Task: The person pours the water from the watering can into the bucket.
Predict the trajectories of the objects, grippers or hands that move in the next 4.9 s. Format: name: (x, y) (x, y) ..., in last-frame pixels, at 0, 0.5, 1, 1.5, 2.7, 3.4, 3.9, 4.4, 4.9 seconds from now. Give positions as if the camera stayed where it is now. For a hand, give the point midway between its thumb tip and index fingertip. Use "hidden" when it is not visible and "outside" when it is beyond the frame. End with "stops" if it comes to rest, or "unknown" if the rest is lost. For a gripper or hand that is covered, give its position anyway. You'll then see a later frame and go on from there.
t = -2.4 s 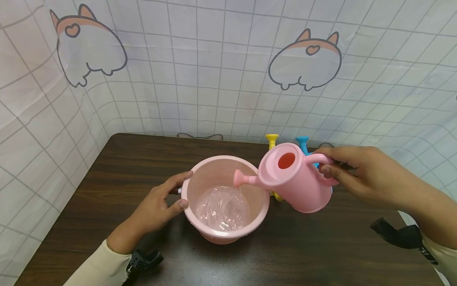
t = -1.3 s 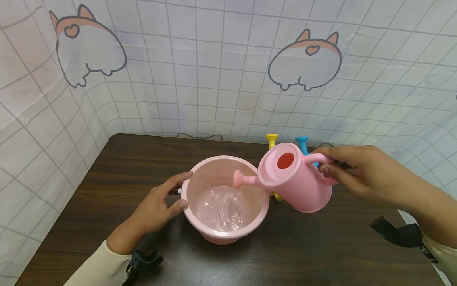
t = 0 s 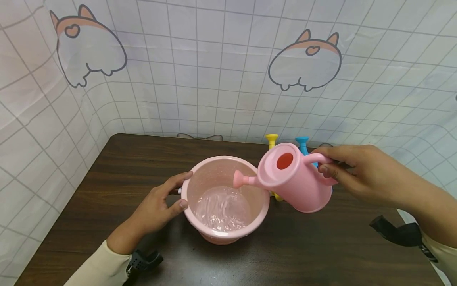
right hand: (313, 168) (312, 167) (312, 167) (312, 166) (309, 165) (307, 165) (306, 165) (304, 164) (301, 162)

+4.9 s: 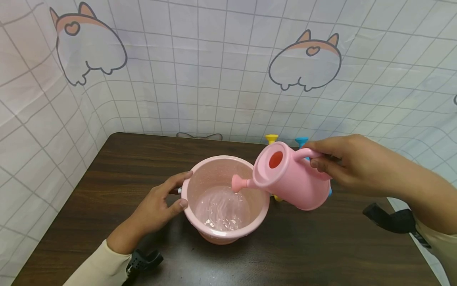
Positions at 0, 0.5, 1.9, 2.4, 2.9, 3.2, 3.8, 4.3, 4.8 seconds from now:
pink watering can: (292, 176) (291, 175) (281, 171) stops
right hand: (302, 162) (304, 166) (279, 156) (274, 155) (270, 154) (269, 154) (266, 153) (264, 153) (271, 153)

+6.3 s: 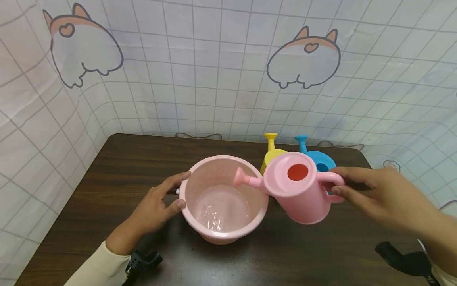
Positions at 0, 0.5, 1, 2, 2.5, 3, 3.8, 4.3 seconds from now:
pink watering can: (298, 188) (305, 190) (327, 177) (363, 162) (370, 161) (362, 168) (352, 175) (351, 176)
right hand: (325, 182) (334, 195) (352, 191) (381, 176) (383, 173) (373, 177) (360, 183) (357, 186)

